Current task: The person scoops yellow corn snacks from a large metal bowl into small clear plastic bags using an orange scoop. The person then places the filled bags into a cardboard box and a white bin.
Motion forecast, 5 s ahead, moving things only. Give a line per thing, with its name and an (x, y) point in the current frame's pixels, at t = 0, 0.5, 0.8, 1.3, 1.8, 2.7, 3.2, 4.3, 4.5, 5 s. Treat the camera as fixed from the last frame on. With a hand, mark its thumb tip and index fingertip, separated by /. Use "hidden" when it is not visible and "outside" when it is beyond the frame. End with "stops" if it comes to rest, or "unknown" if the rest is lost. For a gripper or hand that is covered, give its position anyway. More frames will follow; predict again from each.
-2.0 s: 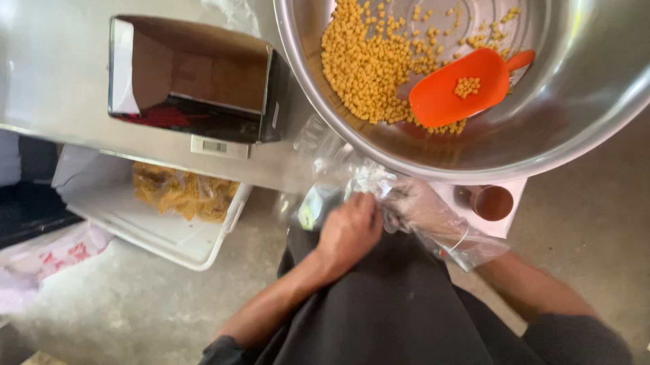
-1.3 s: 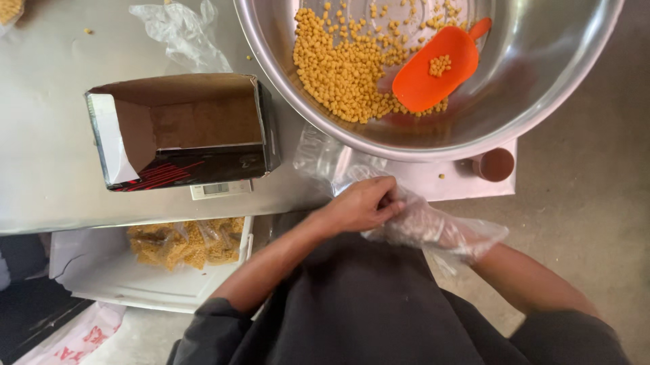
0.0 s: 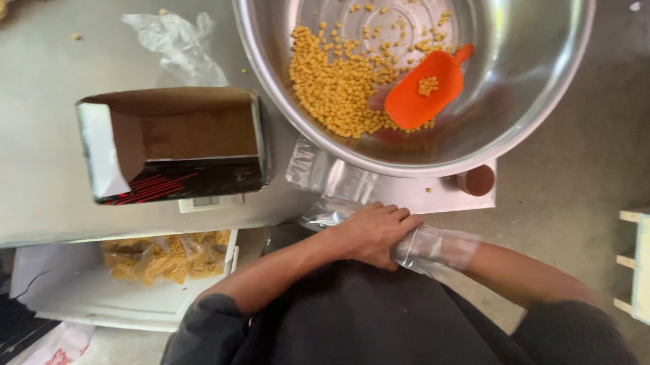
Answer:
orange plastic scoop: (427, 89) (429, 87) (421, 78) outside (415, 102) (533, 13) (503, 21) (452, 98) (440, 112) (505, 41)
small clear plastic bag: (340, 215) (349, 197) (351, 187) (360, 187) (355, 184) (402, 63) (401, 60) (375, 60) (375, 60) (388, 71)
left hand: (392, 266)/(417, 221) (359, 220)/(334, 175) (368, 206)/(340, 164) (375, 210)/(346, 166) (370, 203)/(343, 162) (419, 89)/(410, 24) (423, 85)/(412, 21) (389, 82)/(364, 24) (387, 79)/(364, 22) (401, 95)/(396, 39)
right hand: (368, 227)/(349, 222) (444, 64)/(451, 20) (433, 46)/(440, 33) outside (408, 73)/(393, 64) outside (576, 11)/outside (460, 67)/(457, 57) (462, 73)/(454, 71) (598, 21)/outside

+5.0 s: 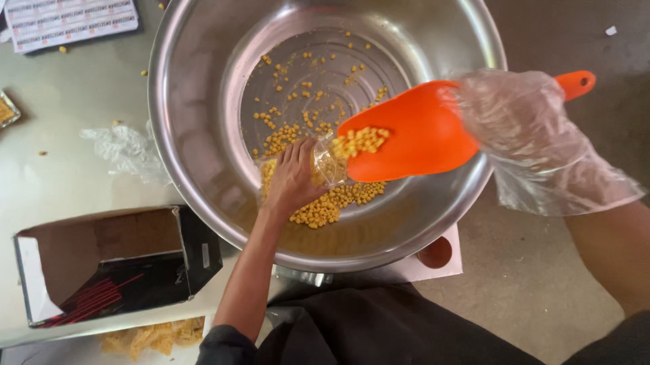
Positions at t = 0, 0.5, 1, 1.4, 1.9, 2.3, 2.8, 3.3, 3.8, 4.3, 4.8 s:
orange plastic scoop: (418, 132) (410, 156) (352, 190) (434, 146) (429, 134) (391, 168) (335, 185) (420, 143) (445, 136) (446, 140) (402, 137)
small clear plastic bag: (313, 165) (295, 164) (278, 169) (301, 174) (327, 170) (286, 179) (252, 191) (302, 175) (338, 172) (333, 167) (290, 186)
left hand: (331, 184)/(314, 137) (323, 174)/(282, 140) (303, 177)/(253, 144) (318, 189)/(282, 149) (347, 187)/(314, 146) (318, 186)/(262, 157) (278, 201)/(234, 163) (321, 194)/(283, 150) (354, 187)/(327, 142) (353, 182)/(320, 140) (322, 195)/(269, 157)
right hand: (491, 119)/(490, 98) (440, 136)/(442, 148) (362, 170)/(367, 172) (461, 122)/(460, 111) (492, 102)/(488, 84) (410, 148)/(413, 151) (348, 158)/(344, 144) (459, 124)/(454, 112) (521, 94)/(515, 78) (525, 89)/(521, 86) (439, 121)/(442, 119)

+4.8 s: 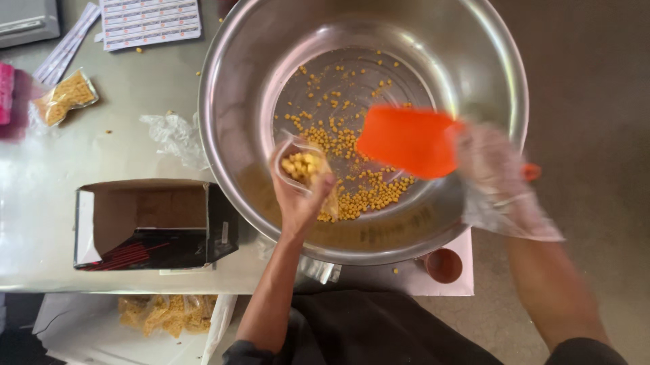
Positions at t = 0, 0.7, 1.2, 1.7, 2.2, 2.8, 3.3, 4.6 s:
orange plastic scoop: (414, 141) (340, 193) stops
small clear plastic bag: (305, 171) (294, 188) (334, 173) (112, 197) (131, 215) (144, 206) (144, 206) (74, 335)
left hand: (331, 179)/(290, 144) (360, 210)/(307, 152) (254, 277)/(251, 256) (204, 322)/(198, 316) (185, 335)/(192, 338) (173, 318)/(180, 321) (179, 316)/(187, 320) (51, 316)/(58, 301)
right hand: (451, 129)/(455, 129) (318, 205)/(313, 190) (346, 167)/(344, 147) (127, 178)/(136, 185) (134, 209)/(128, 205) (138, 211)/(149, 187) (226, 210)/(228, 204) (29, 338)/(23, 275)

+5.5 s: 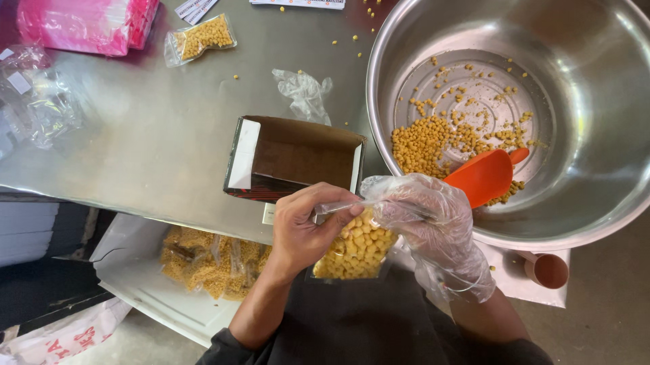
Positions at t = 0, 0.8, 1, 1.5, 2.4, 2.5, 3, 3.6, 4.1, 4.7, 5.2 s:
small clear plastic bag: (354, 241) (371, 254) (367, 249) (365, 260) (372, 249) (372, 247) (377, 239) (380, 238) (380, 229) stops
left hand: (359, 206)/(352, 197) (374, 217)/(370, 204) (374, 213)/(370, 203) (369, 218)/(374, 204) (368, 202)/(368, 194) (369, 204)/(369, 198) (377, 208)/(374, 197) (384, 215)/(382, 203) (380, 211)/(380, 202) (372, 212)/(366, 204) (351, 214)/(356, 201)
right hand: (380, 214)/(383, 197) (406, 215)/(413, 201) (403, 222)/(416, 193) (398, 223)/(405, 207) (414, 215)/(412, 195) (412, 211)/(411, 195) (408, 217)/(418, 202) (403, 227)/(420, 208) (405, 218)/(412, 203) (405, 215)/(416, 206) (421, 215)/(423, 203)

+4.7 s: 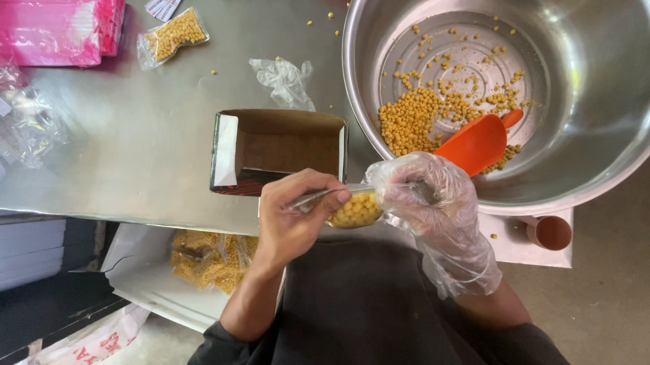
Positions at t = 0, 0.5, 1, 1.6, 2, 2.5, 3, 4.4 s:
small clear plastic bag: (355, 206) (356, 206) (347, 210) (314, 237) (304, 248) (245, 304) hidden hidden
left hand: (349, 195)/(342, 187) (329, 199)/(332, 185) (345, 233)/(348, 227) (321, 259)/(309, 239) (313, 262)/(299, 259) (236, 292)/(232, 304) (400, 243)/(383, 238) (470, 258)/(453, 259)
right hand: (381, 194)/(390, 183) (395, 191)/(396, 180) (381, 238)/(386, 217) (347, 253)/(340, 238) (329, 254)/(321, 238) (311, 265)/(304, 250) (453, 184)/(448, 175) (466, 255)/(454, 257)

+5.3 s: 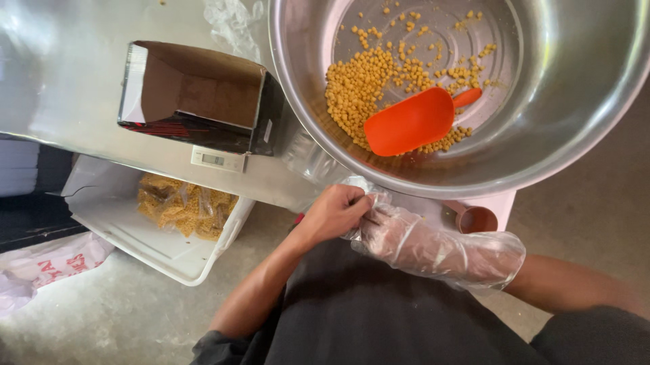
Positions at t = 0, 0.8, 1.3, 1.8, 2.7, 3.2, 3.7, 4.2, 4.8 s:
orange plastic scoop: (412, 121) (412, 121) (412, 121) (407, 122) outside outside (430, 148) (525, 83) (536, 62)
small clear plastic bag: (360, 203) (363, 250) (326, 227) (331, 210) (321, 198) (326, 197) (317, 177) (379, 87) (389, 81)
left hand: (369, 199)/(358, 217) (362, 279)/(384, 215) (357, 264)/(385, 218) (328, 237)/(324, 190) (319, 202)/(320, 184) (324, 204)/(323, 184) (321, 201)/(319, 151) (401, 131)/(385, 46) (417, 119)/(415, 41)
right hand: (376, 237)/(361, 227) (396, 256)/(372, 242) (361, 254)/(344, 240) (440, 118)/(432, 107) outside outside (434, 99)/(435, 95) (599, 32)/(596, 33) (627, 3)/(636, 21)

